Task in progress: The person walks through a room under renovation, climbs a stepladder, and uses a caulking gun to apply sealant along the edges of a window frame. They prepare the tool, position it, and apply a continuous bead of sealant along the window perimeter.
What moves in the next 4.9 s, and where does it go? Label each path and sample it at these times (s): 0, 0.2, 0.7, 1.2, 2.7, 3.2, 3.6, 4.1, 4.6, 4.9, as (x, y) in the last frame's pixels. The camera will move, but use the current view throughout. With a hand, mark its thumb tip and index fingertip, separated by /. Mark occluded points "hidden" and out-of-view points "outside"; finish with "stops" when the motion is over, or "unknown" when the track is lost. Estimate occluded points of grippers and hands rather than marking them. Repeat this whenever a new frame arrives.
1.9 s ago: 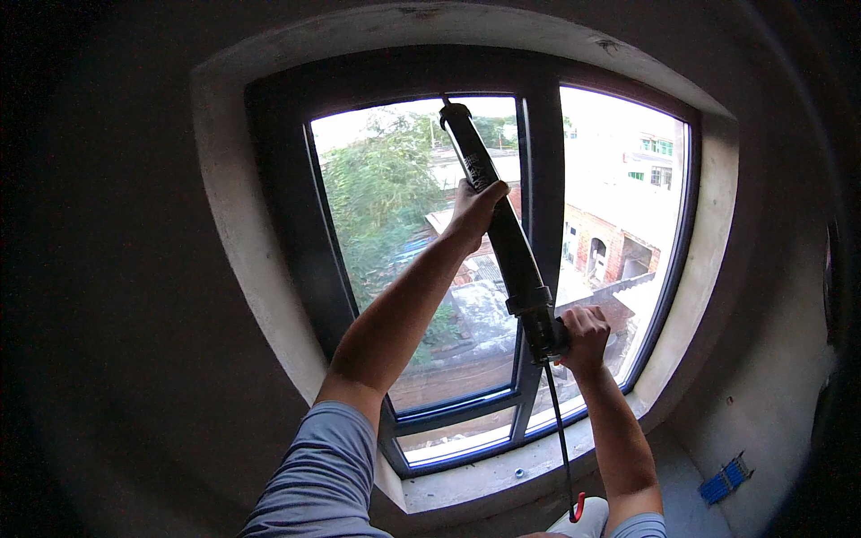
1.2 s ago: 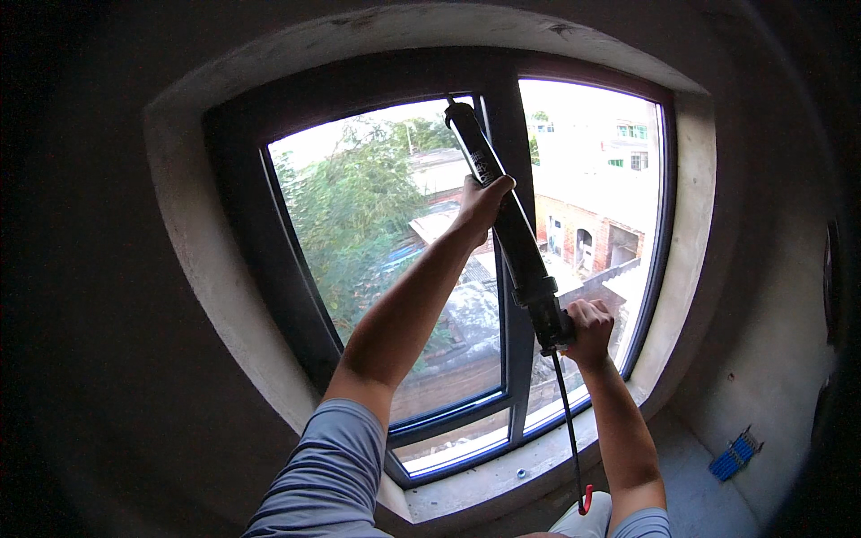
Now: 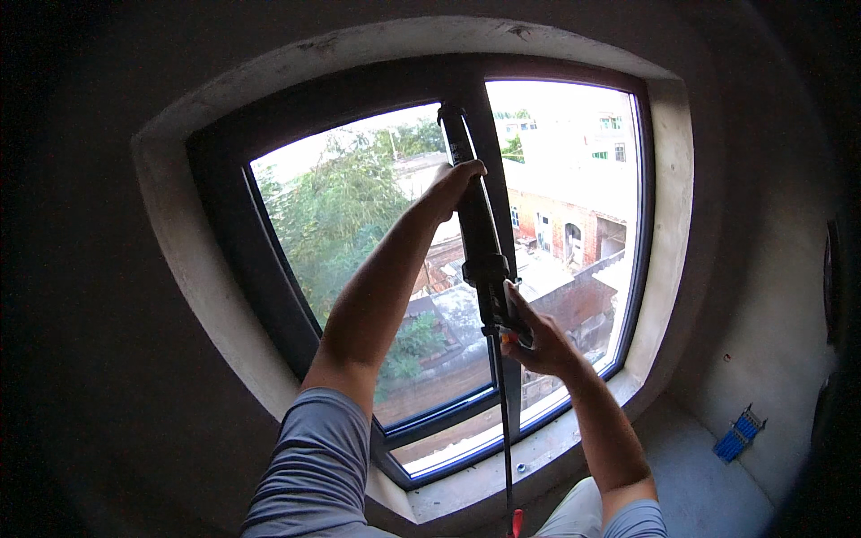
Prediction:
black caulking gun: (480, 242) (478, 244) (463, 236) (382, 204) (312, 163) (313, 185) (331, 230) (357, 280) (372, 304) (378, 312)
left hand: (482, 171)/(478, 180) (483, 174)/(476, 183) (423, 239)/(425, 220) (389, 290)/(377, 271) (297, 220)/(317, 234) (299, 243)/(313, 265) (323, 295)/(327, 320) (355, 342)/(353, 363) (373, 365)/(378, 361) (377, 375)/(382, 378)
right hand: (503, 351)/(513, 286) (515, 251)/(511, 230) (445, 216)/(445, 228) (377, 176)/(370, 193) (385, 100)/(380, 112) (390, 123)/(386, 136) (409, 159)/(405, 171) (425, 195)/(423, 211) (435, 209)/(433, 226) (438, 216)/(438, 233)

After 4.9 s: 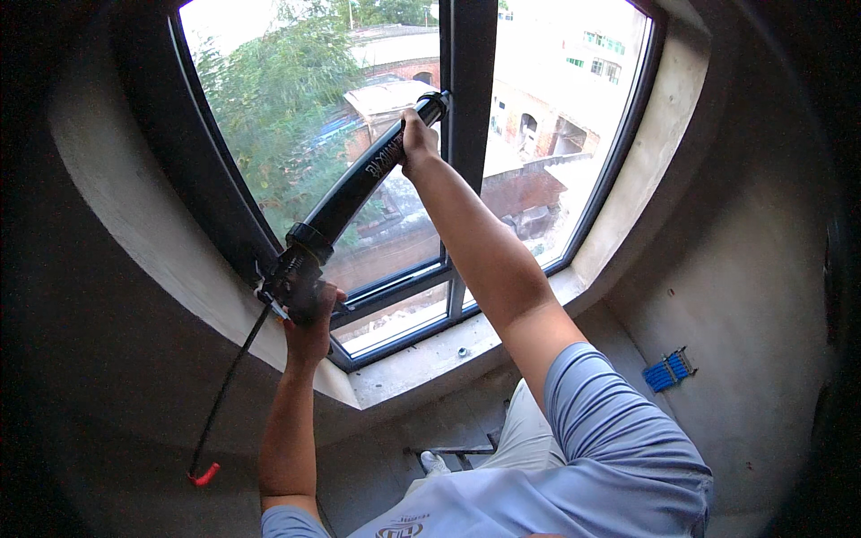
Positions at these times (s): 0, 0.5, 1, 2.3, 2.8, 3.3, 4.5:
black caulking gun: (330, 218) (349, 260) (369, 319) (387, 348) (405, 313) (449, 290) (492, 307)
left hand: (331, 291)/(335, 291) (352, 327)/(350, 330) (371, 366)/(362, 368) (387, 379)/(377, 378) (396, 361)/(391, 340) (444, 348)/(439, 318) (461, 268)/(473, 279)
right hand: (403, 112)/(399, 127) (411, 150)/(409, 167) (412, 223)/(412, 234) (416, 277)/(411, 289) (434, 261)/(421, 278) (447, 370)/(445, 344) (493, 356)/(496, 336)

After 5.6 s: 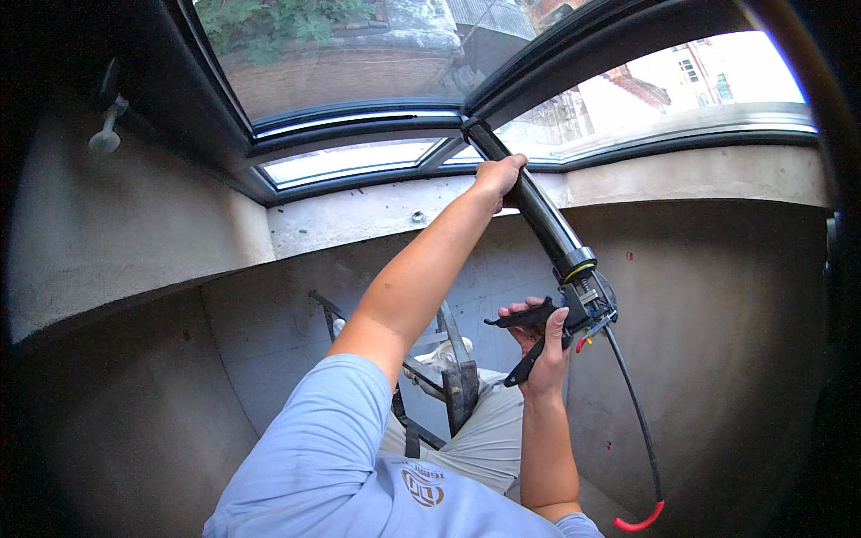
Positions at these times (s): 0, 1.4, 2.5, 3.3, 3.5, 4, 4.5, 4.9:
black caulking gun: (560, 241) (491, 261) (281, 363) (270, 421) (265, 406) (261, 390) (240, 392) (232, 381)
left hand: (525, 160)/(519, 173) (414, 169)/(421, 188) (297, 361)/(281, 350) (284, 417)/(262, 393) (281, 404)/(270, 394) (273, 389)/(258, 373) (249, 396)/(235, 384) (236, 393)/(228, 384)
right hand: (564, 311)/(532, 303) (573, 371)/(507, 365) (467, 363)/(480, 360) (458, 392)/(477, 367) (459, 391)/(477, 365) (463, 388)/(478, 371) (470, 385)/(490, 377) (438, 412)/(463, 419)

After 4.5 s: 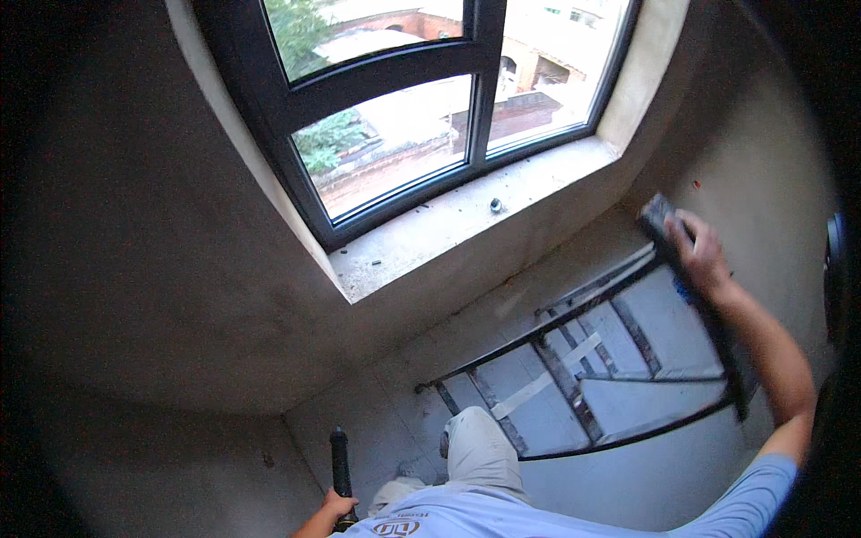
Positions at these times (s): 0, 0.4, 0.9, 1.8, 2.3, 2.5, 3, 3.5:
black caulking gun: (344, 500) (335, 494) (316, 494) (376, 422) (412, 363) (414, 352) (449, 364) (475, 418)
dark metal stepladder: (599, 363) (599, 363) (573, 379) (650, 298) (653, 293) (648, 292) (654, 276) (652, 267)
left hand: (359, 502)/(336, 492) (343, 508)/(331, 499) (324, 515)/(311, 506) (381, 439)/(365, 431) (400, 384)/(386, 377) (406, 371)/(391, 366) (465, 374)/(447, 377) (488, 414)/(478, 422)
right hand: (671, 223)/(680, 215) (665, 302)/(702, 267) (661, 404)/(684, 412) (732, 316)/(733, 323) (647, 317)/(649, 316) (638, 296)/(629, 294) (645, 212)/(632, 202) (645, 224)/(634, 223)

